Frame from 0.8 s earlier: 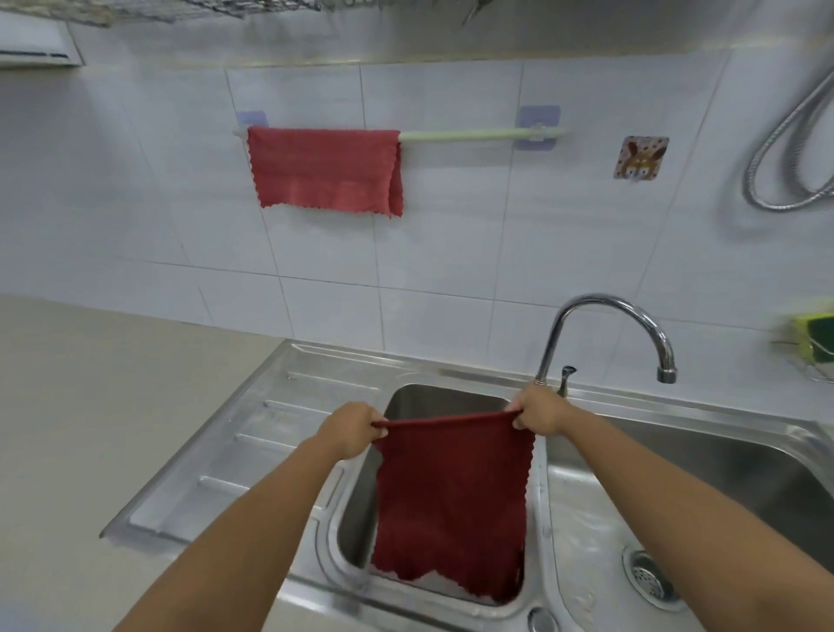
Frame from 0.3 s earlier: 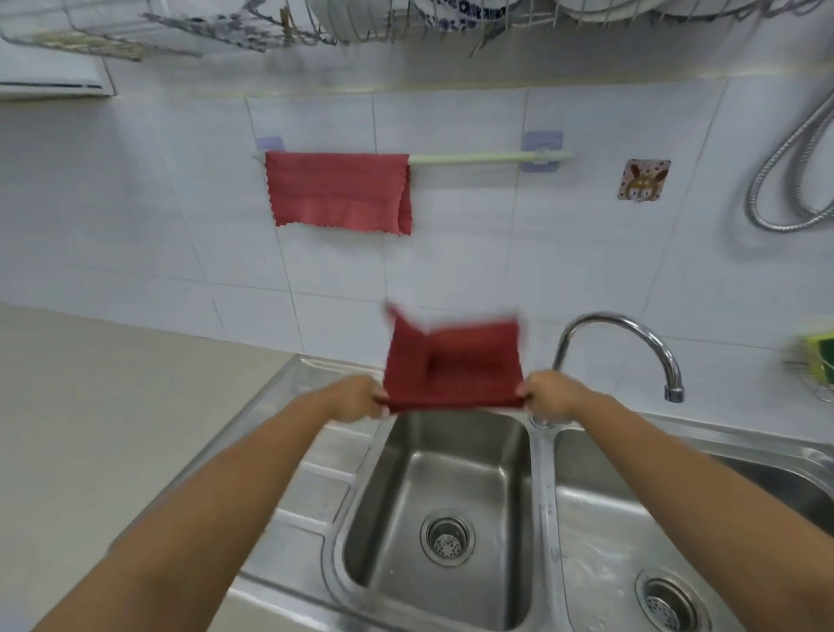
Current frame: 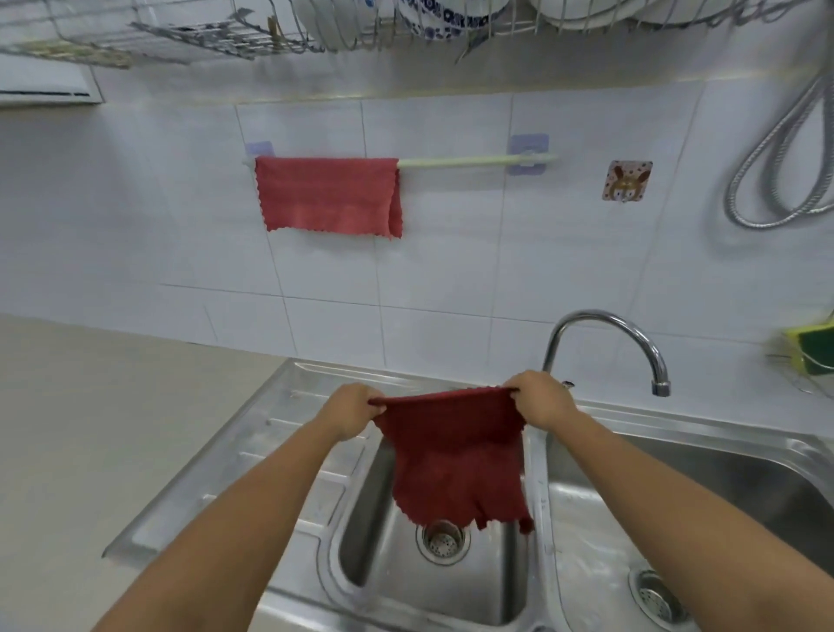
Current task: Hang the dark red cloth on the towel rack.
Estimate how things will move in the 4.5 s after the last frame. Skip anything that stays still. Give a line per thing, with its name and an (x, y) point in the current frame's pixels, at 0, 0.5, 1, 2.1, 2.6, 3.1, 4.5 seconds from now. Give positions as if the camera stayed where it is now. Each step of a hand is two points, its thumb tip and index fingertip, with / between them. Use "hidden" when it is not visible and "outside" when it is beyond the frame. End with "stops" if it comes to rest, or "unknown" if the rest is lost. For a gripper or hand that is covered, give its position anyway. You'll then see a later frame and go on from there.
dark red cloth: (456, 456) (450, 436) (458, 451) (430, 366) (444, 224) (449, 208) (449, 204)
left hand: (378, 410)/(377, 421) (381, 415)/(379, 413) (403, 396)/(405, 399) (371, 306)/(374, 310) (394, 177)/(392, 163) (404, 148)/(402, 147) (385, 165)/(375, 169)
right hand: (518, 396)/(503, 400) (518, 381)/(504, 378) (529, 381)/(518, 378) (505, 312)/(501, 309) (518, 152)/(509, 153) (497, 146)/(501, 153) (497, 148)/(508, 160)

